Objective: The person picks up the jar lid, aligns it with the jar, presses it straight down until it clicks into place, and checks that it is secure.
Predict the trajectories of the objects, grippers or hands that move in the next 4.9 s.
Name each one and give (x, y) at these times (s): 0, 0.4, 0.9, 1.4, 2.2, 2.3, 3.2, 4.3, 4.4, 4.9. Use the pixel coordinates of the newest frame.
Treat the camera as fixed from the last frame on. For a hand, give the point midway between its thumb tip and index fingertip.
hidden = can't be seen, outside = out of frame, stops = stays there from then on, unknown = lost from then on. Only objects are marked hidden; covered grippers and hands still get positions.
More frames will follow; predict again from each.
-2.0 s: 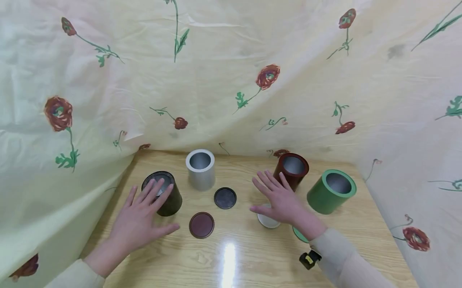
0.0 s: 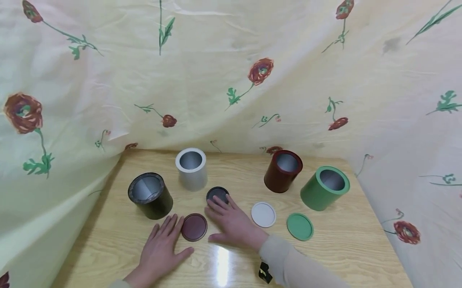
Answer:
dark red round lid: (194, 227) (194, 227) (194, 227) (196, 232) (196, 232) (198, 231) (220, 207) (255, 177) (259, 176) (274, 169)
left hand: (196, 232) (195, 233) (196, 232) (198, 233) (200, 234) (200, 234) (221, 211) (256, 179) (260, 177) (276, 169)

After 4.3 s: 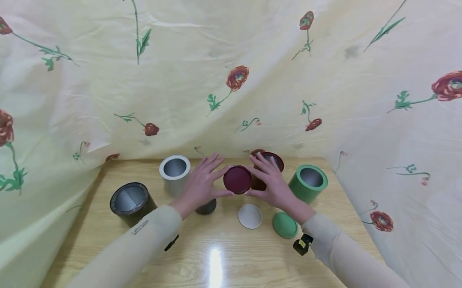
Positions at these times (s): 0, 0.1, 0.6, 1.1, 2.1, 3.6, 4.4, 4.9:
dark red round lid: (238, 179) (241, 178) (255, 170) (265, 165) (269, 162) stops
left hand: (239, 181) (242, 179) (258, 170) (267, 164) (274, 161) stops
right hand: (253, 181) (256, 178) (271, 171) (280, 165) (285, 160) (284, 163) stops

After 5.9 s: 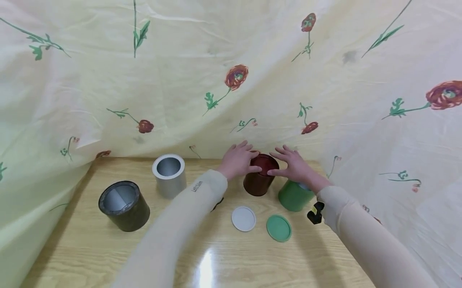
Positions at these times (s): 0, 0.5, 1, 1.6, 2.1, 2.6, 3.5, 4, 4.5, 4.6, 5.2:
black round lid: hidden (199, 205) (199, 205) (199, 205) (199, 205) (199, 205) (199, 205) (199, 208) (200, 209) (201, 207) (202, 196)
left hand: (267, 162) (250, 159) (231, 171) (212, 195) (204, 204) (199, 208) (198, 210) (200, 212) (201, 213) (202, 212) (203, 200)
right hand: (278, 163) (262, 163) (250, 169) (235, 182) (223, 192) (217, 200) (215, 204) (214, 207) (214, 208) (215, 206) (218, 195)

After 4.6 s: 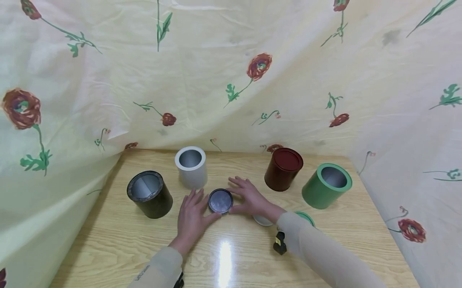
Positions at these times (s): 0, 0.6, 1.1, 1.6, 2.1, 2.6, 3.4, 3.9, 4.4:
black round lid: (221, 201) (223, 189) (208, 184) (190, 179) (171, 175) (157, 177) (143, 180) (144, 182) (143, 184)
left hand: (223, 205) (223, 194) (208, 188) (188, 182) (168, 180) (158, 181) (142, 183) (142, 185) (142, 187)
right hand: (235, 200) (239, 189) (225, 184) (207, 177) (189, 175) (176, 176) (160, 179) stops

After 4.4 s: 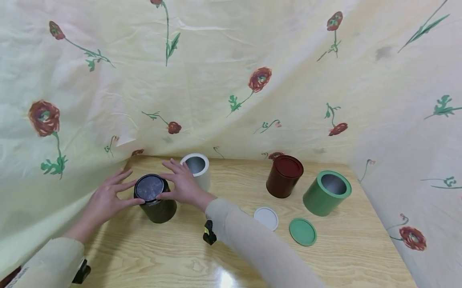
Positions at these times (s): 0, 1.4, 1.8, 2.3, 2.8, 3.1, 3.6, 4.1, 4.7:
left hand: (148, 192) (152, 191) (153, 192) (153, 193) (155, 192) (158, 187) (175, 180) (206, 180) (240, 191)
right hand: (165, 186) (165, 186) (164, 187) (164, 189) (164, 188) (166, 187) (197, 185) (235, 187) (267, 197)

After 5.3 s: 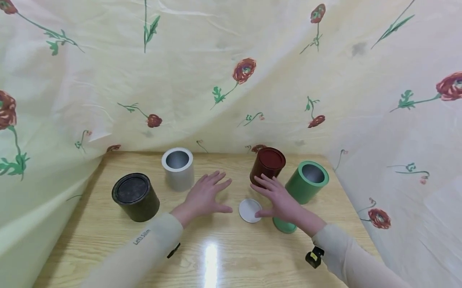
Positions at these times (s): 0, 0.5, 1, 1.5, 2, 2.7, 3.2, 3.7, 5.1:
white round lid: (250, 210) (250, 210) (250, 210) (250, 210) (247, 212) (242, 215) (240, 207) (237, 200) (204, 175)
left hand: (239, 195) (244, 203) (248, 208) (249, 210) (249, 212) (244, 215) (242, 208) (238, 200) (204, 177)
right hand: (261, 201) (265, 208) (266, 211) (265, 212) (262, 213) (257, 214) (255, 208) (252, 201) (220, 175)

